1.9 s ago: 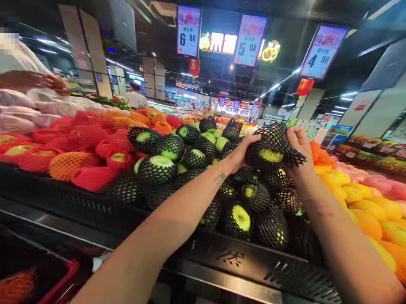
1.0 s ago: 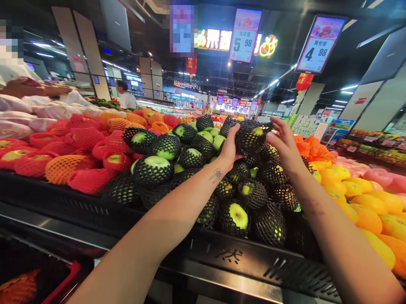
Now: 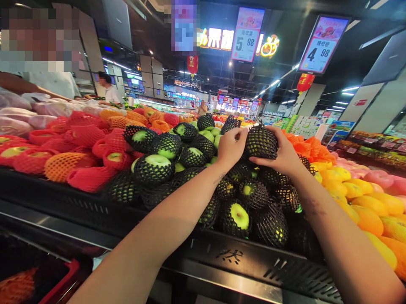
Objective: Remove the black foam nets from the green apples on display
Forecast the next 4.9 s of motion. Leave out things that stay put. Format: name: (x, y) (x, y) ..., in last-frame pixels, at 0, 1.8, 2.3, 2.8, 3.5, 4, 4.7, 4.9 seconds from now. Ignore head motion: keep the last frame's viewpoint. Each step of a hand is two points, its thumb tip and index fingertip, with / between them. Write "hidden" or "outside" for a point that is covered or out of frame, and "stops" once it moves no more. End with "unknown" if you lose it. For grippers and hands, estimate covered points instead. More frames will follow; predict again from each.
green apple in black foam net: (262, 144) (270, 134) (276, 132) (274, 134) (234, 142) (234, 143) (220, 160) hidden
green apple: hidden hidden hidden hidden (213, 156) (208, 146) (199, 116) (206, 101)
left hand: (249, 127)/(248, 139) (229, 135)/(225, 138) (219, 178)/(219, 163) (224, 177)/(229, 164) (211, 166)/(215, 150) (202, 160)/(208, 141) (200, 132)/(199, 104) (210, 120)/(204, 86)
right hand: (250, 160)/(260, 129) (258, 144)/(276, 122) (262, 141)/(284, 121) (261, 141)/(284, 123) (226, 152)/(235, 134) (225, 143)/(236, 139) (219, 178)/(208, 156) (206, 174)/(206, 155)

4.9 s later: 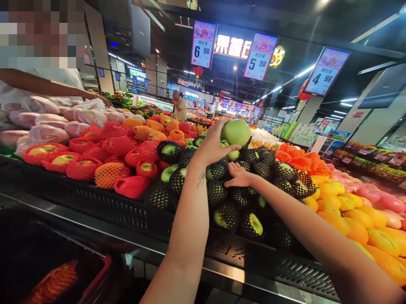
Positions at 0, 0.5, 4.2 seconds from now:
green apple: (236, 133) (260, 155) (277, 166)
left hand: (237, 148)/(236, 122) (255, 168)/(265, 144) unknown
right hand: (224, 186)/(223, 168) (257, 164)/(259, 147) (292, 166)/(280, 156)

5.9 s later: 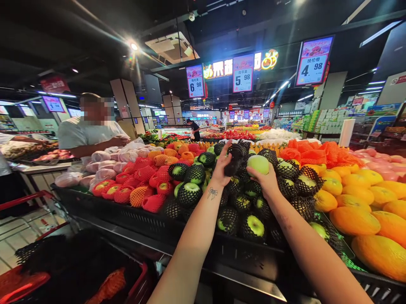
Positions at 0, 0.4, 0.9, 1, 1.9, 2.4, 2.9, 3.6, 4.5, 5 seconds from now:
green apple: (258, 165) (261, 180) (255, 170) (254, 169) (256, 169) (251, 168) (248, 168) (258, 164) (258, 165) (261, 161)
black foam net: (233, 160) (259, 177) (253, 168) (252, 168) (256, 167) (250, 168) (247, 167) (256, 163) (255, 164) (259, 158)
left hand: (235, 154)/(233, 141) (263, 178)/(262, 158) (253, 164)/(252, 163) (250, 161)/(248, 162) (247, 163)/(247, 160) unknown
right hand: (249, 169)/(258, 161) (246, 171)/(250, 161) (248, 175)/(255, 157) (248, 176)/(255, 156) (265, 158)/(265, 160) (262, 159)/(261, 165) (248, 169)/(247, 164) (252, 165)/(256, 162) (258, 162)/(256, 161) (265, 159)/(262, 157)

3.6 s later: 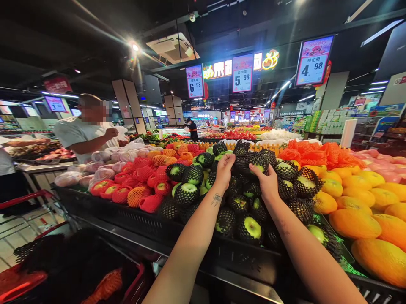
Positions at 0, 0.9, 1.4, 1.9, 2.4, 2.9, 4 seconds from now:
green apple: (256, 165) (256, 166) (259, 162) (255, 161) (250, 167) (254, 171) (281, 160)
black foam net: (254, 164) (253, 164) (257, 159) (254, 157) (251, 164) (252, 164) (278, 160)
left hand: (236, 154)/(234, 161) (236, 155)/(234, 157) (241, 157)/(234, 160) (238, 153)/(247, 156) (250, 163)/(246, 156) (253, 169)/(246, 157) (235, 160)/(238, 162)
right hand: (249, 166)/(254, 162) (256, 163)/(254, 162) (263, 160)/(261, 158) (255, 165)/(258, 161) (265, 158)/(259, 159) unknown

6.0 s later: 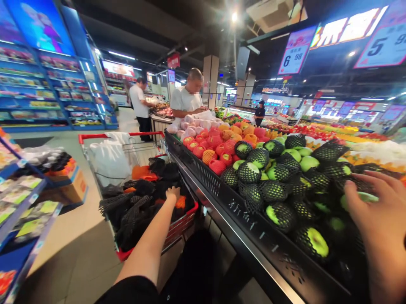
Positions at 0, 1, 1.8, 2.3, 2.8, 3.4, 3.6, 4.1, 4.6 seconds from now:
bunch of black foam nets: hidden outside (395, 190) (360, 186) (343, 185) (355, 187) (367, 187) stops
green apple in black foam net: hidden hidden (283, 172) (283, 172) (293, 171) (299, 148) (299, 148) (306, 144) (310, 142)
left hand: (179, 195)/(180, 190) (391, 176)/outside (310, 168)/(308, 165) (307, 201)/(307, 185) (306, 180)/(318, 171) (302, 145)/(289, 145) (299, 144)/(288, 146) (305, 141)/(295, 138) (316, 170)/(319, 149)
right hand: (349, 180)/(354, 174) (386, 183)/(371, 172) outside (379, 182)/(384, 190) (358, 181)/(365, 192) (374, 182)/(379, 193) (399, 184)/(405, 196) stops

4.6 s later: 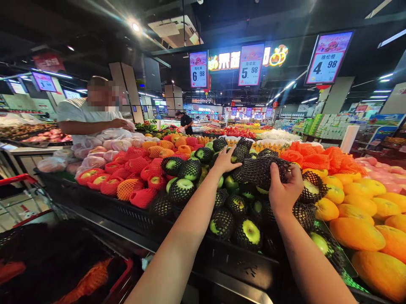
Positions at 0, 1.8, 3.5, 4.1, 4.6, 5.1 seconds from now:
bunch of black foam nets: (261, 171) (276, 164) (255, 168) (251, 166) (247, 166) (254, 164)
left hand: (238, 164)/(235, 146) (240, 187)/(236, 182) unknown
right hand: (274, 164)/(279, 171) (279, 165)/(284, 169) (278, 178)/(259, 161) (262, 167)/(261, 163) (279, 169)/(274, 163) (269, 167)/(264, 159)

